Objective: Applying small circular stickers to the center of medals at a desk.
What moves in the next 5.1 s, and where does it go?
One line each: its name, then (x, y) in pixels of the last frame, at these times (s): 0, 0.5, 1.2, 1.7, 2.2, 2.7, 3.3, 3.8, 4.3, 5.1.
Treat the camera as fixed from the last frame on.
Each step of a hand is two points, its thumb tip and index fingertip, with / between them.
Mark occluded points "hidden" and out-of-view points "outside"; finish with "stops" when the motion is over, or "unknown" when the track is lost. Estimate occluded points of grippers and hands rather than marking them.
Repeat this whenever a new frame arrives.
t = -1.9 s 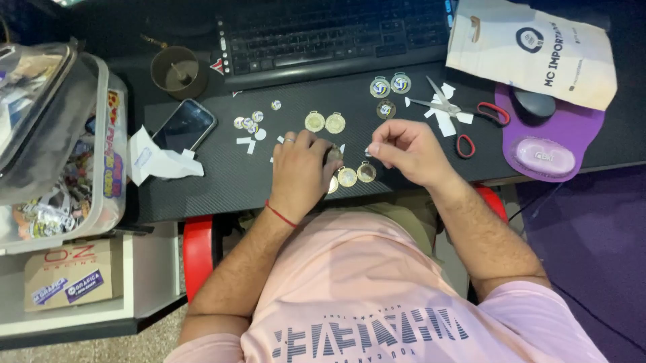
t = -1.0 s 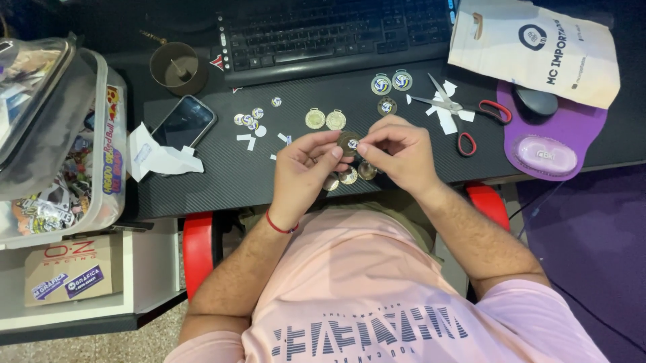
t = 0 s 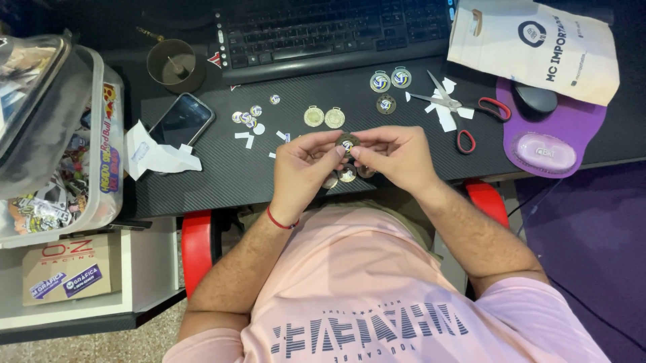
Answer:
bronze medal: (347, 145) (349, 145) (350, 146) (345, 131) (345, 139) (345, 149) (344, 152) stops
round volleyball sticker: (347, 145) (349, 145) (350, 146) (345, 131) (345, 139) (345, 149) (344, 152) stops
left hand: (342, 149)/(341, 133) (345, 150)/(341, 131) (346, 150)/(342, 132) (342, 136)/(338, 118) (342, 144)/(337, 126) (337, 151)/(340, 136) stops
right hand: (354, 154)/(353, 135) (354, 155)/(354, 136) (354, 151)/(355, 134) (351, 136)/(351, 118) (349, 143)/(350, 125) (352, 154)/(351, 137) (350, 158)/(348, 144) stops

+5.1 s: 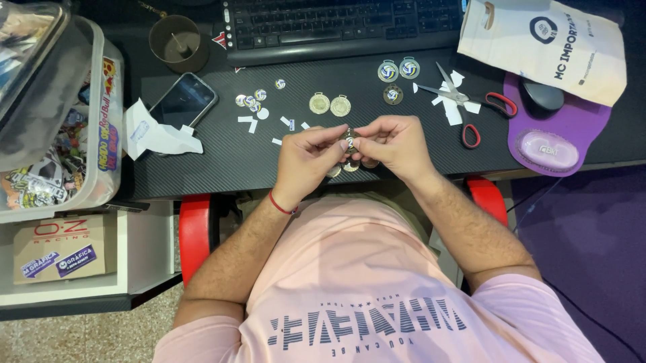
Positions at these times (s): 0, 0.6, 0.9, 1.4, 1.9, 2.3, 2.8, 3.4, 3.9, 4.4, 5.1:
bronze medal: (349, 142) (353, 148) (360, 154) (354, 146) (351, 135) (354, 135) (351, 135) (347, 143) (345, 143) (369, 123) (378, 135)
left hand: (345, 144)/(343, 125) (344, 152)/(349, 115) (347, 152)/(352, 119) (346, 143)/(349, 121) (347, 141)/(343, 129) (346, 142)/(349, 132) (345, 144)/(357, 139) (333, 135)/(333, 122) (336, 135)/(335, 123) (274, 131)/(279, 129) (257, 147)/(259, 146)
right hand: (353, 146)/(353, 135) (357, 155)/(353, 149) (355, 161)/(361, 169) (354, 151)/(352, 158) (353, 139)/(348, 141) (352, 141)/(346, 139) (355, 138)/(348, 142) (352, 145)/(343, 151) (349, 143)/(340, 145) (374, 127)/(372, 118) (381, 128)/(374, 124)

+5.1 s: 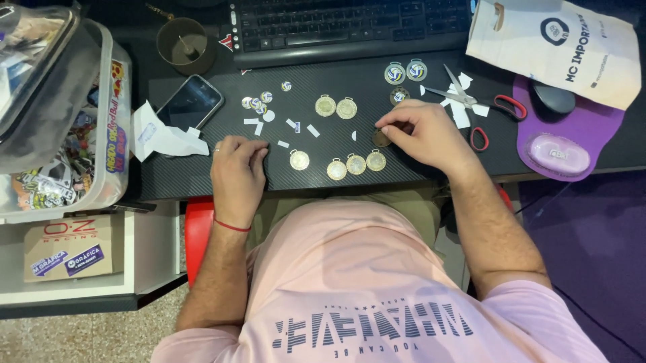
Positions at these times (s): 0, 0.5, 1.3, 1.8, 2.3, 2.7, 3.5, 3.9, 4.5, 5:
small rectangular label sticker: (291, 123) (291, 123) (268, 146) (314, 143) (360, 141) (363, 137) (363, 144) (363, 149) (363, 141) (364, 142)
left hand: (262, 149)/(263, 147) (271, 137)/(277, 128) (269, 158)/(263, 143) (314, 190)/(315, 187) (353, 138)/(356, 137) (361, 143)/(361, 134) (287, 141)/(286, 135) (359, 146)/(364, 141) (360, 154)/(364, 145) (360, 156)/(366, 146)
right hand: (386, 130)/(379, 126) (380, 129)/(375, 124) (405, 126)/(398, 121) (410, 126)/(405, 121) (361, 151)/(357, 134) (367, 143)/(366, 131) (388, 141)/(379, 127) (365, 158)/(364, 139) stops

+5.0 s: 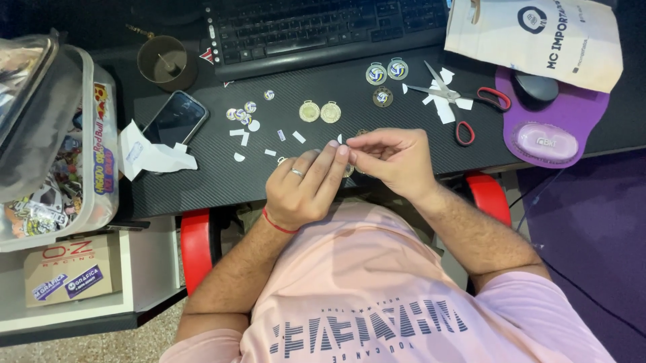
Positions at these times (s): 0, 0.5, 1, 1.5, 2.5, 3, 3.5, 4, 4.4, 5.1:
small rectangular label sticker: (346, 147) (347, 148) (342, 148) (339, 152) (340, 157) (350, 169) (351, 168) (350, 166) (348, 163) (348, 160)
left hand: (341, 161)/(348, 151) (341, 159)/(346, 151) (339, 151)/(342, 147) (339, 155)/(341, 154) (339, 161)/(341, 158) (352, 176)/(350, 173) (351, 175)/(350, 174) (348, 171)/(346, 169) (349, 171)/(348, 167) (343, 165)/(343, 166)
right hand: (349, 157)/(350, 141) (348, 158)/(350, 142) (346, 162)/(347, 147) (343, 166)/(345, 150) (344, 170)/(346, 154) (355, 167)/(351, 163) (354, 173)/(353, 161) (355, 168)/(360, 159) (354, 162)/(358, 157) (460, 131)/(478, 97)

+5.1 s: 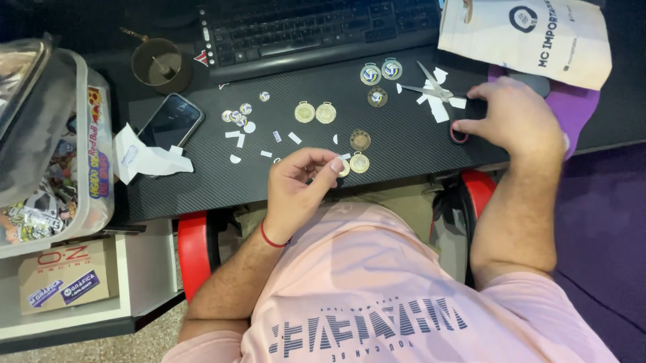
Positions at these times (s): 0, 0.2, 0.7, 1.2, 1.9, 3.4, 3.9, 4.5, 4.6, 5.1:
red-handled scissors: (450, 97) (452, 96) (458, 92) (402, 151) (408, 159) (453, 110) stops
small rectangular label sticker: (343, 157) (345, 157) (335, 145) (363, 128) (405, 119) (384, 153) (376, 144) (395, 127) stops
left hand: (339, 163)/(339, 164) (340, 161)/(340, 162) (329, 151)/(332, 151) (358, 134)/(360, 134) (403, 121)/(406, 121) (381, 154)/(386, 151) (372, 146)/(371, 143) (358, 135)/(354, 120) (363, 150)/(357, 130) (363, 132)/(357, 123)
right hand: (455, 128)/(471, 94) (458, 127)/(467, 84) (468, 123)/(471, 102) (392, 190)/(395, 157) (395, 189)/(402, 162) (384, 150)/(387, 146) (386, 145)/(387, 145) (397, 123)/(397, 123) stops

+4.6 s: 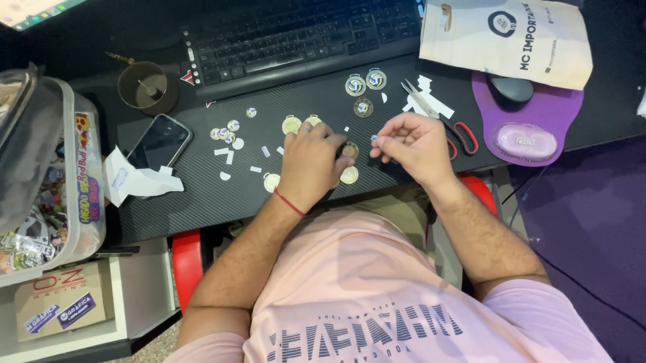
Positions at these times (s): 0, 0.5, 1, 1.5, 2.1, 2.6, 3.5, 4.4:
bronze medal: (349, 150) (348, 144) (337, 143) (325, 143) (338, 146) (338, 151) stops
small rectangular label sticker: (376, 139) (378, 140) (373, 160) (334, 146) (337, 151) stops
left hand: (350, 162)/(344, 142) (349, 144)/(342, 136) (331, 157)/(336, 154) (318, 143)/(316, 128) (333, 155)/(329, 136) (334, 158)/(327, 140) (326, 154)/(319, 139) (327, 156)/(321, 142)
right hand: (377, 141)/(379, 136) (379, 139)/(379, 135) (374, 159)/(375, 160) (344, 145)/(338, 146) (346, 149)/(349, 138) (345, 154)/(350, 144) (340, 159)/(338, 137) (341, 159)/(339, 135)

